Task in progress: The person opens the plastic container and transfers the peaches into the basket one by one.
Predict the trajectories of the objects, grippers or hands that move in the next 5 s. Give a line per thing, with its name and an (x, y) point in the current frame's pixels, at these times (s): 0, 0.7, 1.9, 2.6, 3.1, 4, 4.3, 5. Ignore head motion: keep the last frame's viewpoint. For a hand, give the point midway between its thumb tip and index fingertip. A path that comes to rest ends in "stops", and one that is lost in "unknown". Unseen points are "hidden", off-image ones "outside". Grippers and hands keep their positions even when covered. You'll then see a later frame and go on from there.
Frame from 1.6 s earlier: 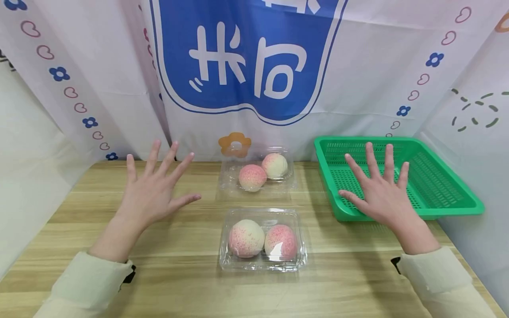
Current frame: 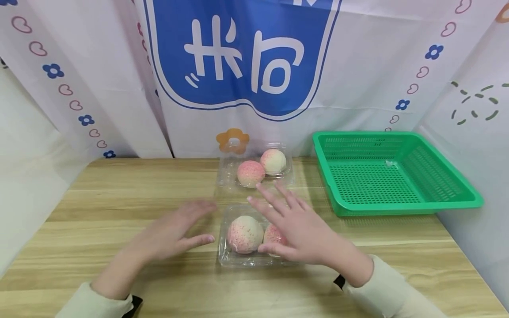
left hand: (209, 221) (216, 241) (215, 251) (216, 251) (216, 251) (216, 251) (217, 249) (220, 248)
right hand: (246, 221) (227, 244) (230, 244) (227, 243) (229, 246) (269, 241) (270, 240) (276, 239)

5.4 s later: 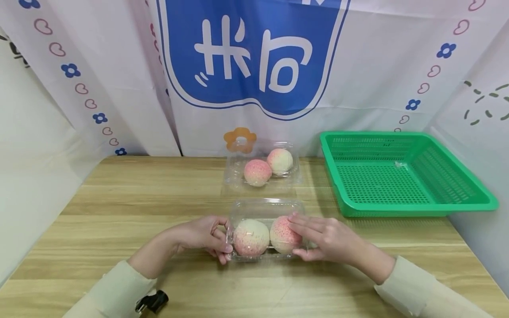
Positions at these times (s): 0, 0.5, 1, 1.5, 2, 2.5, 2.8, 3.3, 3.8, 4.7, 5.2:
clear plastic clamshell container: (268, 231) (266, 229) (266, 228) (266, 228) (267, 228) (267, 227) (267, 224) (267, 223) stops
right hand: (284, 238) (286, 234) (287, 236) (287, 230) (287, 217) (288, 198) (286, 188) (288, 173) (288, 172) (291, 168) (293, 167)

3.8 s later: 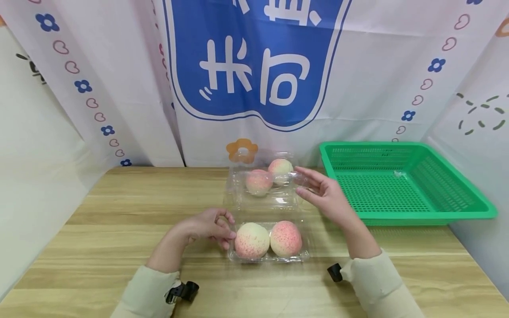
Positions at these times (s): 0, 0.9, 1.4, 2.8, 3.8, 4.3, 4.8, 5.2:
right hand: (289, 180) (292, 176) (294, 175) (274, 222) (272, 237) (270, 239) (270, 238) (271, 233)

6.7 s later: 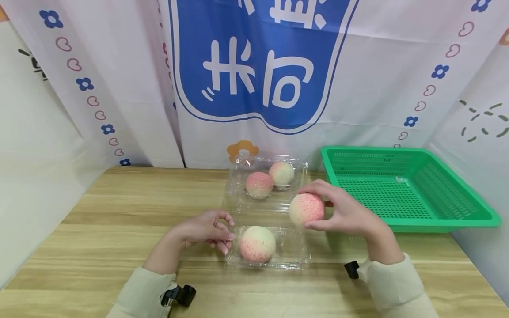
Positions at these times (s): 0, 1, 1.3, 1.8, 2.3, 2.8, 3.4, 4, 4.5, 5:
mostly pink peach: (307, 210) (348, 192) (360, 190) (372, 191) (370, 194) (363, 199) (362, 203) (362, 206) stops
right hand: (294, 210) (336, 191) (348, 189) (359, 189) (359, 190) (352, 195) (350, 201) (348, 204) stops

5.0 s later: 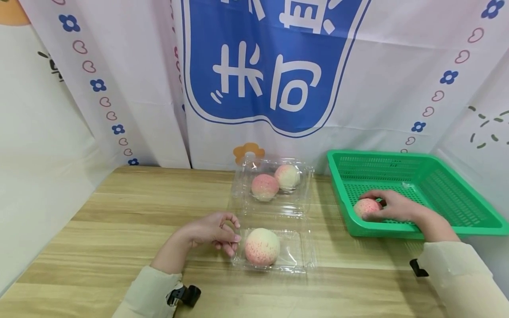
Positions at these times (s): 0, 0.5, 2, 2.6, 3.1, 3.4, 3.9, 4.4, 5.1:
right hand: (353, 208) (357, 199) (294, 198) (267, 223) (259, 234) (258, 238) (253, 242) stops

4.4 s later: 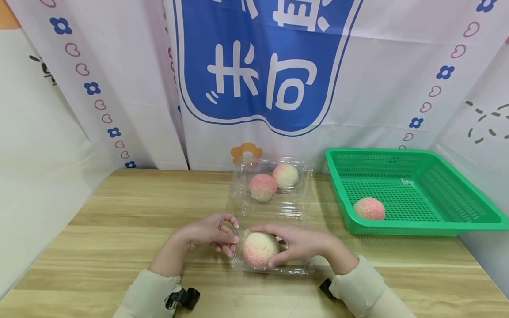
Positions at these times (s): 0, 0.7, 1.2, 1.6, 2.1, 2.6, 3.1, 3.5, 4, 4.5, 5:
cream and pink peach: (261, 249) (267, 250) (268, 251) (268, 250) (269, 249) (269, 245) (276, 235) (283, 226) (296, 215) (318, 202) (336, 192)
right hand: (251, 245) (254, 246) (254, 249) (256, 248) (257, 247) (258, 244) (264, 234) (272, 225) (286, 212) (308, 199) (326, 189)

